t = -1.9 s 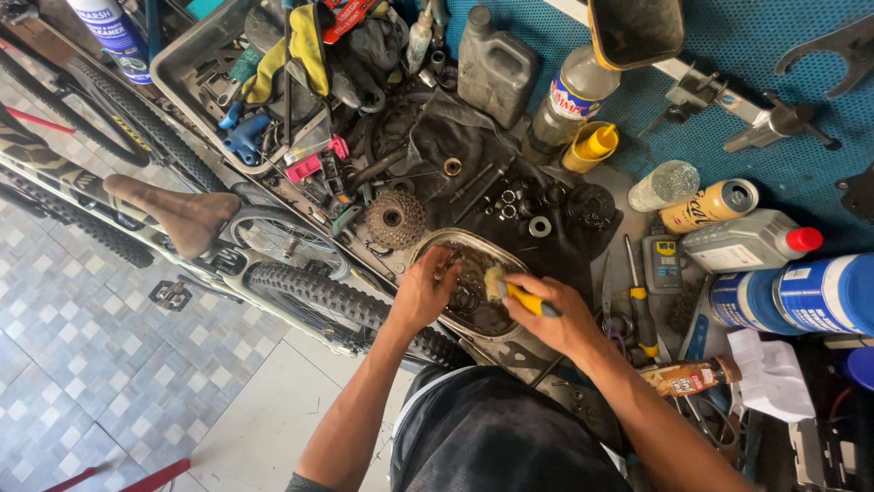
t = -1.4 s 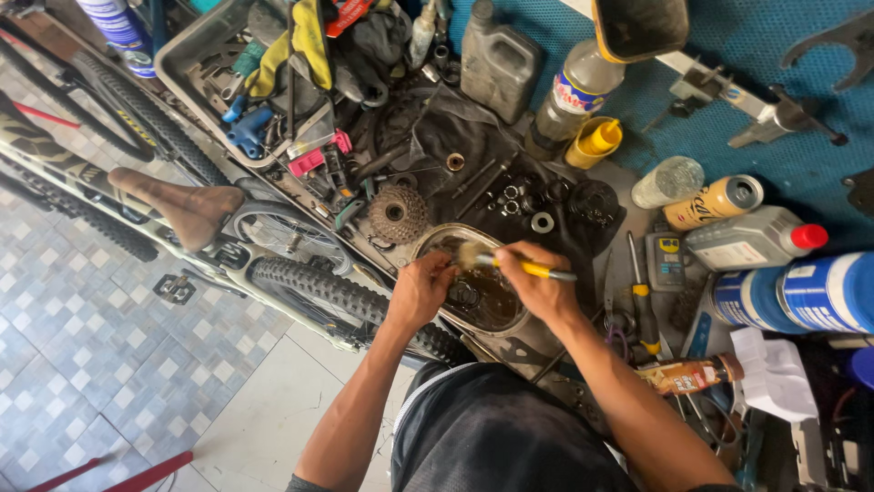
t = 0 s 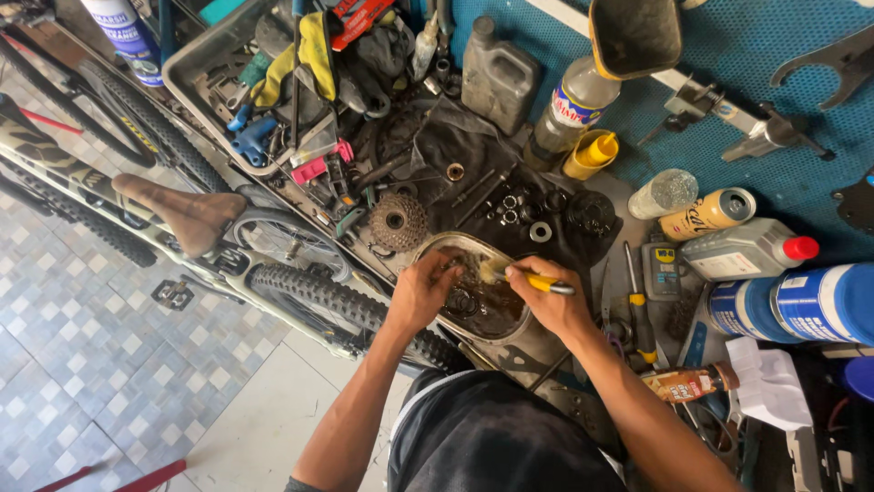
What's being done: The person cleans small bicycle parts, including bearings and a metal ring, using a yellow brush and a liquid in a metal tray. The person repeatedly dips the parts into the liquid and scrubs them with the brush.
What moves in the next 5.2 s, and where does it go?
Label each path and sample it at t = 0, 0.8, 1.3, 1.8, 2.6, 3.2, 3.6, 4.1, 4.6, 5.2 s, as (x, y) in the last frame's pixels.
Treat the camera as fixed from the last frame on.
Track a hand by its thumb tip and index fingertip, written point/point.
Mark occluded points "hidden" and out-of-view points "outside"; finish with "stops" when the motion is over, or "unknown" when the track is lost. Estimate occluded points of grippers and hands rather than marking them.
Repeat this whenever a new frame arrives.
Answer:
yellow-handled brush: (527, 279) (513, 282) (521, 293) (525, 277) (517, 276) (518, 299) (509, 280) (524, 281) (511, 289) (512, 281)
right hand: (508, 273)/(510, 271) (495, 271)/(494, 266) (503, 287)/(507, 280) (507, 267)/(504, 261) (497, 269)/(495, 261) (502, 308)/(512, 285) (497, 275)/(488, 272) (505, 273)/(499, 270) (496, 292)/(490, 272) (497, 284)/(492, 274)

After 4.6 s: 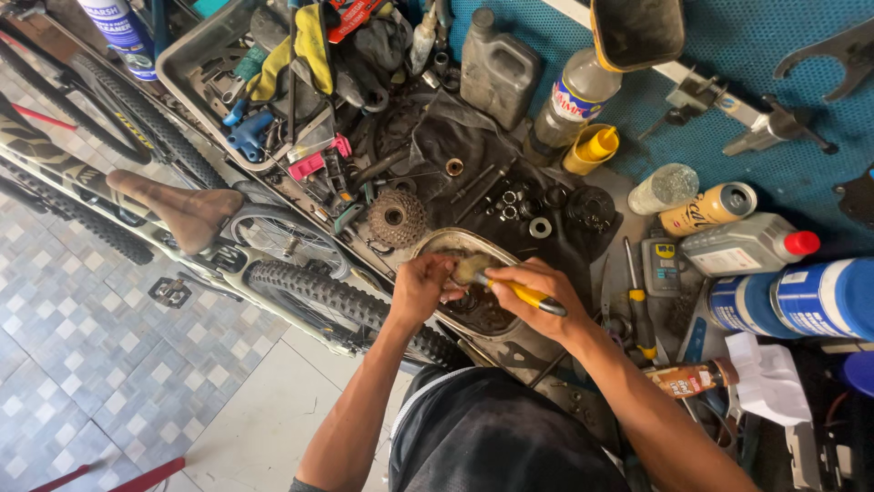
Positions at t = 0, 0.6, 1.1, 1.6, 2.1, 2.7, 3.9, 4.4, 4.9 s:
yellow-handled brush: (512, 288) (513, 280) (515, 272) (547, 295) (556, 314) (553, 309) (539, 297) (507, 280) (527, 279)
small metal bearing: (452, 275) (455, 266) (454, 261) (470, 251) (508, 201) hidden hidden hidden hidden
left hand: (449, 263)/(459, 263) (453, 272)/(461, 249) (452, 273)/(456, 257) (466, 271)/(456, 257) (506, 216)/(509, 205) (502, 198)/(507, 175) (457, 271)/(460, 256) (459, 263)/(463, 254) (456, 254)/(458, 242)
right hand: (497, 291)/(490, 271) (497, 283)/(493, 273) (505, 263)/(499, 267) (535, 286)/(529, 288) (542, 303)/(536, 304) (540, 298)/(535, 298) (526, 295)/(526, 284) (496, 268)/(495, 259) (506, 267)/(509, 262)

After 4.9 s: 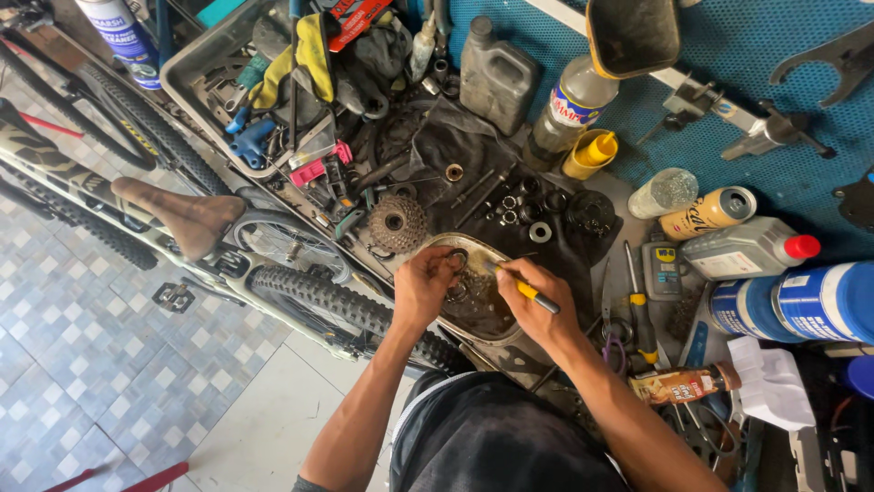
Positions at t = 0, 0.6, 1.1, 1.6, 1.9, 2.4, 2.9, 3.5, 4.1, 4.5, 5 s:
yellow-handled brush: (519, 284) (509, 277) (512, 307) (513, 279) (510, 283) (508, 291) (506, 299) (511, 267) (514, 275) (494, 302) (498, 280)
left hand: (449, 259)/(451, 248) (451, 264)/(451, 248) (430, 262)/(435, 248) (439, 266)/(439, 261) (440, 266)/(443, 263) (441, 267)/(445, 262) (447, 263)/(450, 247) (448, 263)/(457, 248) (447, 263)/(451, 247) (443, 263)/(444, 247) (454, 270)/(463, 254)
right hand: (498, 272)/(501, 267) (496, 265)/(500, 266) (503, 320)/(507, 292) (498, 276)/(500, 270) (496, 285)/(496, 272) (494, 295)/(493, 276) (491, 305)/(503, 287) (488, 259)/(488, 249) (488, 265)/(492, 262) (482, 312)/(487, 286) (483, 269)/(483, 260)

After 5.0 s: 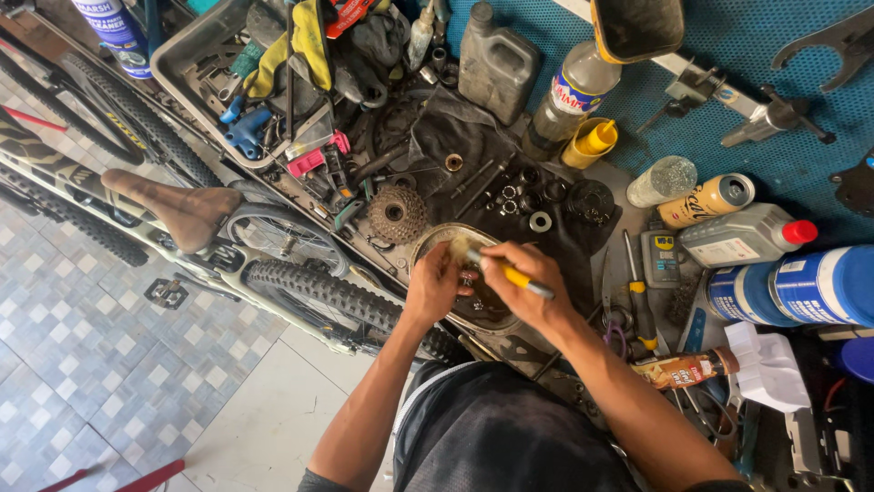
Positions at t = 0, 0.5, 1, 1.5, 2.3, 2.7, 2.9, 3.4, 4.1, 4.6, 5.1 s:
yellow-handled brush: (503, 271) (511, 266) (525, 264) (517, 259) (512, 278) (515, 270) (516, 270) (519, 291) (510, 268) (526, 270) (517, 299)
dark metal ring: (455, 256) (456, 255) (462, 244) (459, 241) (463, 240) (456, 249) (457, 252) (455, 258) (454, 251) (460, 235) (455, 217)
left hand: (457, 261)/(465, 245) (457, 258)/(465, 249) (454, 251)/(462, 237) (451, 248)/(455, 234) (449, 250)/(452, 226) (442, 250)/(444, 242) (442, 251)/(448, 245) (442, 248)/(452, 240) (453, 257)/(454, 247) (456, 243)/(463, 233) (447, 227)/(449, 208)
right hand: (487, 259)/(487, 251) (495, 255)/(495, 249) (506, 250)/(507, 246) (501, 249)/(502, 245) (499, 273)/(496, 258) (501, 280)/(500, 258) (503, 281)/(499, 259) (508, 299)/(507, 281) (498, 264)/(498, 249) (511, 260)/(506, 262) (502, 304)/(513, 284)

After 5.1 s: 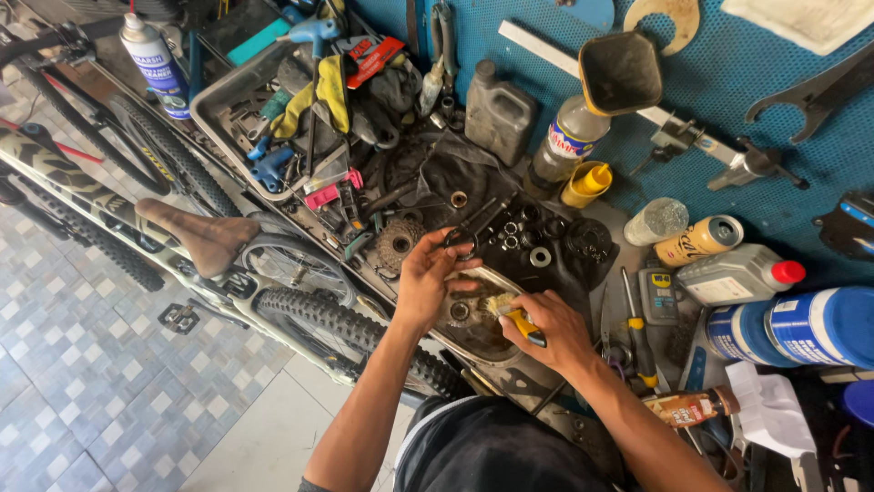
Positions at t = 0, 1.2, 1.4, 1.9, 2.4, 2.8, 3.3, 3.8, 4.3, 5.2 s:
yellow-handled brush: (518, 320) (512, 278) (519, 281) (511, 301) (516, 299) (506, 307) (512, 322) (508, 285) (530, 304) (543, 319)
dark metal ring: (459, 241) (465, 251) (464, 256) (464, 269) (462, 271) (467, 270) (461, 269) (463, 271) (469, 259) (527, 213)
left hand: (451, 250)/(453, 232) (452, 261)/(456, 242) (448, 267)/(454, 246) (449, 279)/(455, 261) (449, 277)/(455, 261) (450, 280)/(458, 260) (455, 282)/(461, 250) (458, 282)/(464, 273) (459, 267)/(455, 259) (534, 212)/(525, 207)
right hand: (503, 325)/(514, 306) (496, 270)/(497, 264) (501, 276)/(502, 264) (495, 294)/(497, 285) (498, 293)/(499, 284) (491, 298)/(490, 285) (501, 329)/(504, 302) (492, 277)/(490, 263) (513, 296)/(508, 299) (528, 310)/(528, 309)

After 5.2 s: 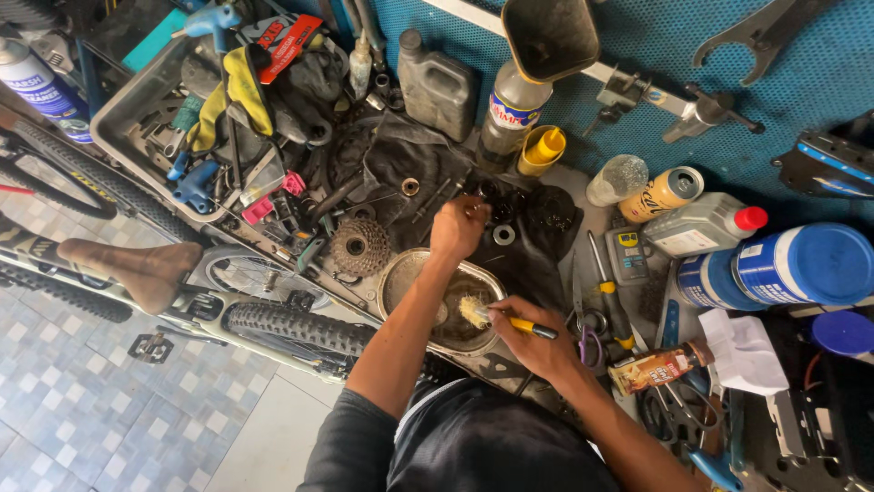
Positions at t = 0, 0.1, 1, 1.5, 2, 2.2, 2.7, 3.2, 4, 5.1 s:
yellow-handled brush: (509, 321) (510, 321) (500, 306) (479, 303) (484, 300) (475, 311) (460, 322) (492, 279) (468, 329) (487, 297)
left hand: (486, 206)/(477, 201) (472, 216)/(464, 207) (427, 308)/(416, 292) (422, 293)/(428, 280) (425, 288)/(426, 280) (423, 285)/(427, 283) (425, 294)/(429, 275) (433, 305)/(432, 279) (427, 292)/(439, 291) (426, 299)/(424, 289)
right hand: (492, 316)/(493, 312) (494, 314)/(496, 310) (482, 303)/(484, 297) (457, 305)/(455, 297) (468, 288)/(464, 289) (459, 310)/(458, 291) (441, 319)/(439, 301) (484, 270)/(470, 277) (448, 332)/(446, 310) (466, 293)/(464, 279)

